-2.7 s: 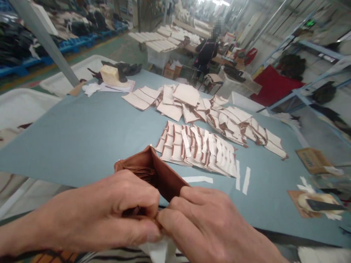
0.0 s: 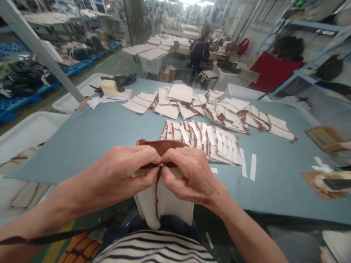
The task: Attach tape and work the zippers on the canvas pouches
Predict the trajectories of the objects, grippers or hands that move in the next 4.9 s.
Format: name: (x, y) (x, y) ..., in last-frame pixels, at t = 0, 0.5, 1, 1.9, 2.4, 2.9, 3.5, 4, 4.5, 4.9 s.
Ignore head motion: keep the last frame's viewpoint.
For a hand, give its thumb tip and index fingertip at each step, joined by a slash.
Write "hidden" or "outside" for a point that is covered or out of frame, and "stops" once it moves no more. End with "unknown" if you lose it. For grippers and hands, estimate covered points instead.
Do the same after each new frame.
cream canvas pouch with brown lining: (163, 191) (170, 193) (167, 190) (151, 188) (145, 187) (133, 189) (132, 192) (146, 192) (157, 201) (154, 191)
left hand: (152, 165)/(151, 177) (156, 175)/(162, 181) (160, 173)/(150, 182) (149, 161)/(137, 172) (144, 157)/(142, 166) (140, 161)/(138, 170) (137, 162)/(135, 171) unknown
right hand: (166, 167)/(164, 173) (168, 171)/(174, 172) (170, 174)/(172, 182) (155, 171)/(172, 181) (172, 148)/(173, 155) (140, 160)/(150, 163) (147, 164)/(149, 165) (159, 164)/(165, 165) (167, 169)/(164, 171) (165, 164)/(160, 170)

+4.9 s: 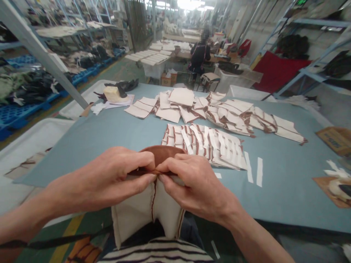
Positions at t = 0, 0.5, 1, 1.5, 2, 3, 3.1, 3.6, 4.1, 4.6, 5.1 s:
cream canvas pouch with brown lining: (149, 205) (148, 205) (149, 188) (129, 191) (117, 197) (126, 209) (129, 210) (136, 209) (145, 206) (146, 203) (140, 194)
left hand: (153, 173)/(141, 185) (156, 173)/(152, 183) (130, 132)/(125, 158) (137, 160)/(126, 170) (132, 170)/(125, 180) (134, 179)/(126, 188) (134, 179)/(125, 189) (142, 178)/(129, 188) (145, 179)/(134, 184) (148, 173)/(134, 181) (142, 166)/(135, 175)
right hand: (161, 174)/(156, 181) (167, 175)/(166, 182) (169, 149)/(181, 161) (156, 150)/(155, 159) (128, 172)/(143, 170) (130, 177)/(146, 183) (132, 176)/(146, 181) (144, 181)/(148, 183) (148, 177)/(155, 182) (150, 172)/(155, 177) (148, 163)/(148, 169)

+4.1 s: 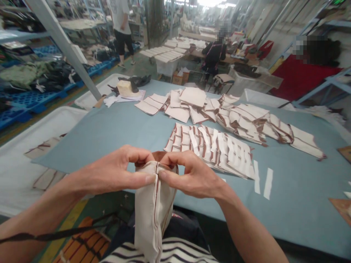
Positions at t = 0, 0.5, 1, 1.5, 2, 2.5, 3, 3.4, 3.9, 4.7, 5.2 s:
cream canvas pouch with brown lining: (154, 203) (154, 200) (150, 190) (146, 183) (147, 174) (145, 171) (146, 174) (148, 177) (136, 181) (129, 179) (116, 181)
left hand: (155, 176)/(144, 180) (158, 171)/(144, 176) (153, 163)/(145, 170) (147, 152)/(137, 159) (150, 152)/(143, 159) (150, 148)/(141, 155) (150, 148)/(141, 156) (151, 152)/(141, 159) (138, 150)/(126, 161) (130, 159)/(125, 169) (113, 165)/(113, 173)
right hand: (159, 174)/(165, 180) (160, 170)/(165, 175) (159, 160)/(158, 167) (157, 155)/(158, 158) (154, 149)/(155, 154) (155, 148)/(156, 153) (154, 150)/(156, 153) (152, 150)/(155, 154) (143, 149)/(145, 154) (160, 152)/(162, 154) (161, 169)/(164, 167)

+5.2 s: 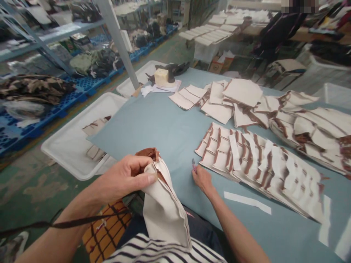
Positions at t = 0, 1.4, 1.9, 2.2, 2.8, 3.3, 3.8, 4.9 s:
cream canvas pouch with brown lining: (164, 201) (178, 194) (182, 192) (186, 192) (182, 191) (182, 189) (170, 186) (186, 177)
pink thread snips: (194, 166) (185, 175) (189, 175) (194, 171) (193, 170) (232, 145) hidden hidden
left hand: (162, 180)/(158, 185) (181, 173)/(172, 182) (188, 173)/(176, 179) (191, 171)/(179, 180) (187, 171)/(182, 182) (178, 175)/(172, 186) (164, 172)/(160, 185) (180, 157)/(170, 171)
right hand: (189, 171)/(193, 168) (195, 182)/(189, 186) (197, 182)/(191, 183) (203, 179)/(193, 179) (199, 178)/(190, 176) (234, 150)/(225, 154) (186, 153)/(186, 152) (182, 158)/(184, 163)

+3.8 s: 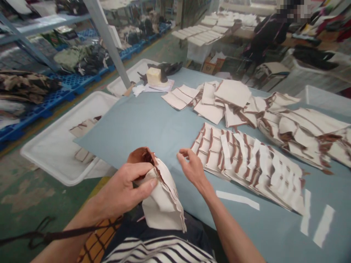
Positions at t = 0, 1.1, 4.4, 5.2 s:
cream canvas pouch with brown lining: (159, 192) (175, 182) (173, 165) (163, 181)
white tape strip: (238, 199) (238, 199) (230, 197) (195, 182)
left hand: (153, 178)/(149, 191) (169, 162)/(159, 177) (171, 154)/(168, 151) (184, 193)/(179, 193)
right hand: (178, 155)/(178, 153) (171, 163)/(173, 167) (225, 197)/(222, 200) (199, 171)/(187, 175)

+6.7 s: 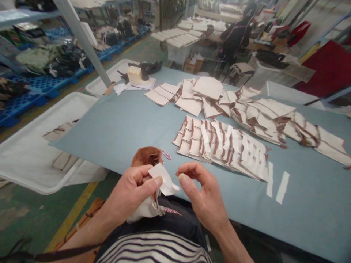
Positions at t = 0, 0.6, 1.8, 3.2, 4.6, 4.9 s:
cream canvas pouch with brown lining: (147, 183) (139, 184) (146, 165) (159, 159) (163, 164) (157, 166)
white tape strip: (163, 180) (161, 165) (160, 175) (167, 153) (166, 166) (163, 167)
left hand: (168, 181)/(162, 188) (159, 174)/(155, 176) (143, 151)/(143, 168) (154, 144)/(156, 162) (162, 147)/(162, 160) (158, 149)/(165, 154)
right hand: (179, 174)/(179, 177) (161, 153)/(162, 164) (153, 163)/(160, 176) (164, 148)/(171, 159) (160, 148)/(168, 165) (166, 144)/(164, 135)

